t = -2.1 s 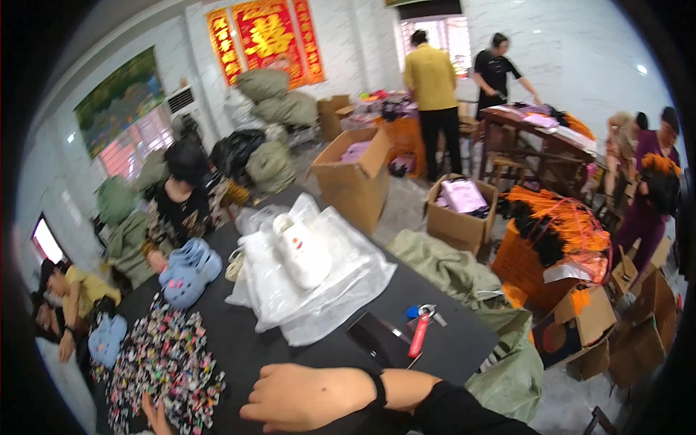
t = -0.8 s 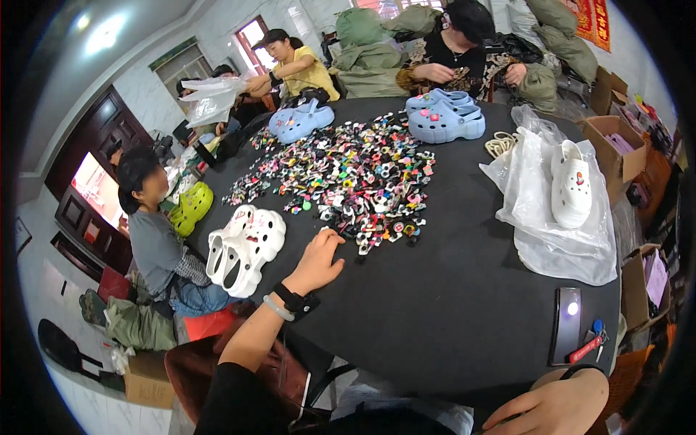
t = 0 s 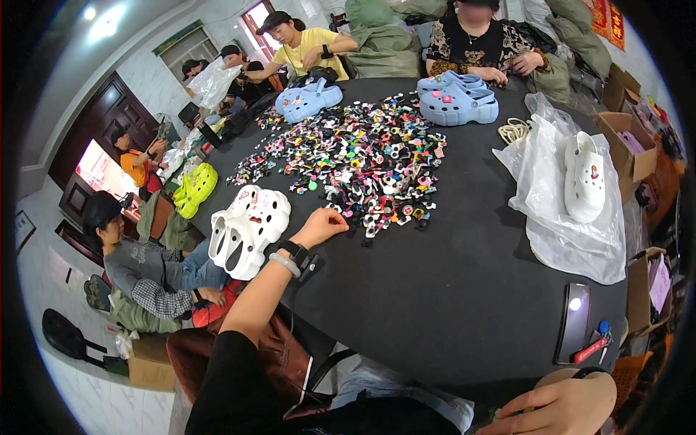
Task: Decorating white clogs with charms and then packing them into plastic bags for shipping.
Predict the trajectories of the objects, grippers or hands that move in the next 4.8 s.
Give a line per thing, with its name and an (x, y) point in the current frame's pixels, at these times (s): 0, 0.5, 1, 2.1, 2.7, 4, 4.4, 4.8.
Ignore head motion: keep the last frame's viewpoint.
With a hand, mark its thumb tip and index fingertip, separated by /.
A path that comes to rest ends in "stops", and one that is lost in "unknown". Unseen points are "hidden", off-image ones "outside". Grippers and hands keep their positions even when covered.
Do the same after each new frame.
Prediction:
small shoe charm: (348, 225) (357, 190) (350, 225) (387, 227) hidden hidden hidden hidden
left hand: (347, 228)/(343, 226) (348, 197)/(349, 191) (346, 230)/(346, 228) (382, 228)/(384, 225) (363, 192)/(361, 188) (379, 304)/(373, 279) unknown
right hand: outside outside outside outside outside (520, 417)/(522, 423) outside outside

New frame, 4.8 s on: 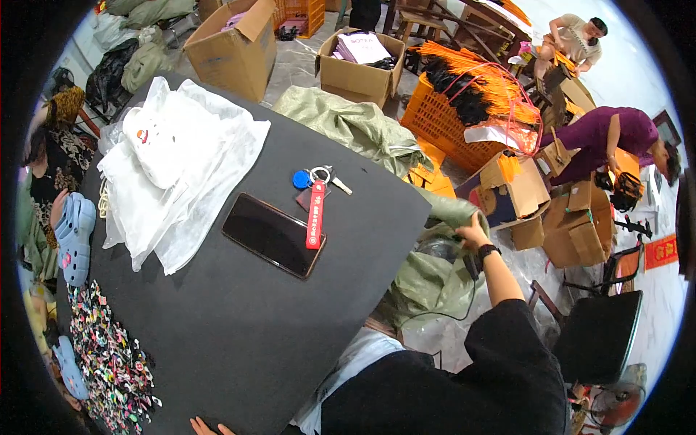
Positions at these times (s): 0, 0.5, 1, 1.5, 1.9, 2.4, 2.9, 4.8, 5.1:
white clog with cartoon charm: (152, 147) (152, 147) (152, 147) (152, 147) (152, 147) (152, 147) (152, 147) (138, 153) (144, 151)
stack of translucent plastic bags: (182, 179) (182, 179) (182, 179) (182, 179) (182, 179) (182, 179) (182, 179) (149, 190) (154, 189)
green woven sack: (435, 261) (439, 224) (440, 206) stops
clear plastic bag with barcode label: hidden hidden hidden hidden (429, 226) (451, 204) (532, 177) (210, 374) (210, 374)
left hand: (220, 424)/(199, 419) (219, 425)/(199, 420) (221, 422)/(196, 417) (223, 424)/(198, 419) (226, 425)/(199, 420) (223, 421)/(198, 416) (224, 421)/(201, 415) (124, 251)/(132, 257) (134, 235)/(149, 236)
right hand: (460, 230)/(475, 212) (407, 235)/(417, 220) (416, 225)/(417, 225) (418, 233)/(420, 232) (445, 226)/(447, 227) (493, 207)/(490, 214) (619, 147)/(608, 133) (156, 166)/(149, 111) (153, 166)/(149, 118)

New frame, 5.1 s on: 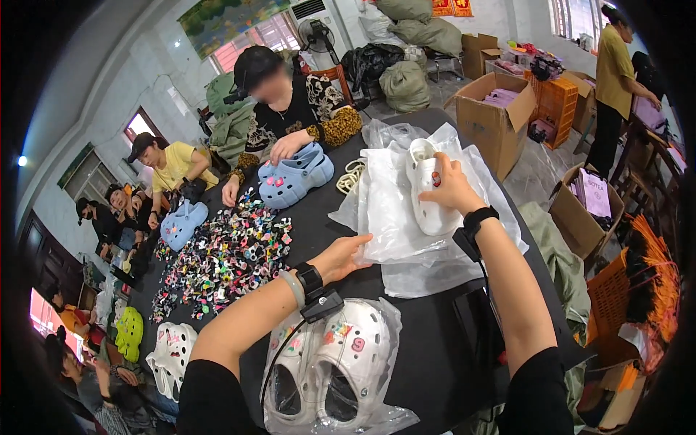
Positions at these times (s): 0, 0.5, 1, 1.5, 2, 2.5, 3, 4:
white clog with cartoon charm: (431, 188) (430, 207) (457, 182) (453, 221) (443, 230) stops
stack of translucent plastic bags: (405, 212) (400, 223) (385, 207) (178, 248) (156, 323) (136, 338) (125, 322) (125, 322)
left hand: (370, 234)/(377, 241) (386, 231)/(392, 234) (346, 218)/(356, 221) (132, 276)/(144, 266) (141, 336)/(147, 335) (134, 343)/(129, 335) (136, 350)/(140, 346) outside/(265, 427)
right hand: (422, 200)/(436, 157) (431, 211)/(455, 181) (493, 173)/(484, 172) (461, 205)/(476, 193) (497, 199)/(503, 168) (499, 274)/(508, 225) (371, 410)/(351, 390) outside

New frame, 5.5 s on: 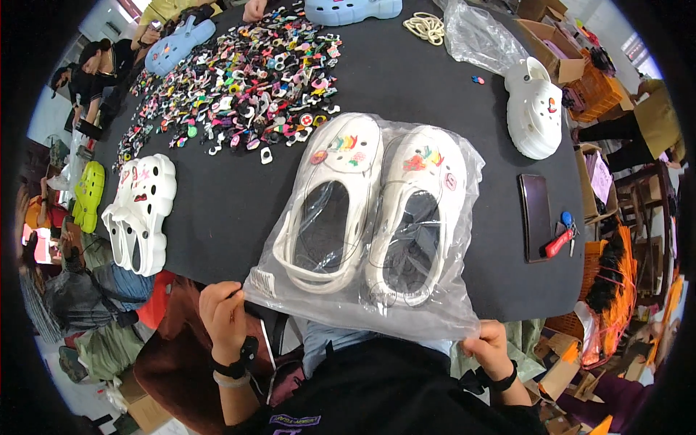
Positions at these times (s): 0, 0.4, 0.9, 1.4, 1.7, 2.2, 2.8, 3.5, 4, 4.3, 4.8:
clear plastic bag with barcode label: (372, 223) (373, 226) (370, 228) (378, 229) (375, 224) (366, 226) (358, 225) (376, 221) (378, 219) (385, 220) (375, 225)
white clog with rainbow and donut charms: (329, 201) (331, 200) (331, 200) (331, 200) (331, 200) (332, 193) (326, 192) (320, 251) (328, 249) stops
white clog with rainbow and flower charms: (419, 215) (420, 212) (420, 212) (420, 212) (420, 212) (420, 211) (414, 218) (410, 252) (409, 247) (413, 248) (415, 244)
left hand: (241, 296)/(239, 296) (285, 327)/(286, 317) (309, 319)/(311, 308) (302, 317)/(293, 307) (351, 301)/(352, 265) (376, 305)/(376, 282) (352, 309)/(355, 287) (342, 354)/(334, 339) (381, 347)/(388, 330) (379, 354)/(382, 337) (362, 346)/(380, 331)
right hand: (461, 341)/(465, 350) (501, 326)/(504, 328) (425, 338)/(419, 313) (439, 319)/(435, 295) (492, 231)/(508, 178) (477, 215)/(473, 182) (475, 196)/(431, 198) (470, 143)/(440, 132) (468, 148)/(444, 139) stops

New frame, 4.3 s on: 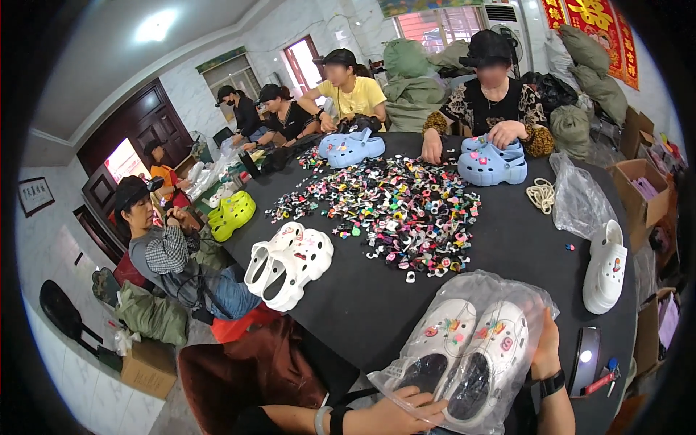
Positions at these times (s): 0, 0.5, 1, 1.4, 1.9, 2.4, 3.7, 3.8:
clear plastic bag with barcode label: (473, 348) (467, 348) (464, 354) (479, 339) (593, 265) (642, 319) (564, 309) (569, 307)
white clog with rainbow and donut charms: (435, 350) (432, 347) (428, 352) (425, 364) (419, 355) (435, 329) (435, 337) (435, 337)
white clog with rainbow and flower charms: (487, 362) (487, 361) (477, 378) (465, 403) (460, 392) (491, 350) stops
left hand: (429, 432)/(439, 419) (421, 421)/(440, 414) outside/(421, 432) outside (376, 424)/(384, 422) (435, 402)/(443, 396) (542, 190)/(547, 190) (542, 198)/(547, 198)
right hand: (548, 305)/(533, 296) (547, 305)/(532, 293) (548, 306)/(533, 294) (564, 288)/(549, 277) (645, 272)/(661, 252) unknown

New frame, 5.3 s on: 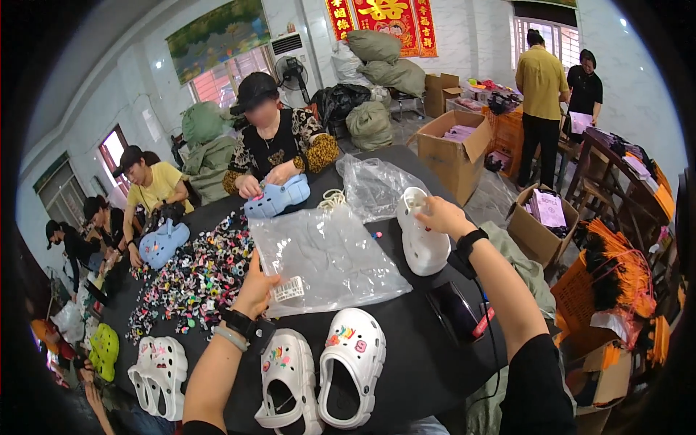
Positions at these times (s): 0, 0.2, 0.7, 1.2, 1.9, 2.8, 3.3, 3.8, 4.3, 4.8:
white clog with cartoon charm: (423, 232) (425, 225) (507, 187) (415, 214) (380, 237) (374, 243) stops
clear plastic bag with barcode label: (326, 261) (335, 263) (377, 185) (352, 232) (354, 257) stops
white clog with rainbow and donut charms: (287, 381) (287, 381) (287, 381) (287, 381) (287, 381) (303, 381) (287, 372) (280, 368) stops
white clog with rainbow and flower charms: (351, 366) (351, 366) (351, 366) (351, 366) (351, 366) (341, 355) (317, 340) stops
left hand: (280, 279)/(263, 246) (287, 273)/(271, 232) (354, 234)/(356, 190) (353, 273)/(345, 245) (304, 282)/(312, 267) outside/(290, 410) outside/(271, 402) (281, 400)/(278, 391) (286, 399)/(282, 392) (289, 403)/(284, 394)
right hand: (416, 218)/(426, 203) (420, 213)/(426, 202) (537, 173)/(533, 176) (421, 200)/(431, 195) (402, 246)/(396, 214) (367, 352)/(358, 321) (312, 393)/(299, 386) (290, 397)/(285, 396) stops

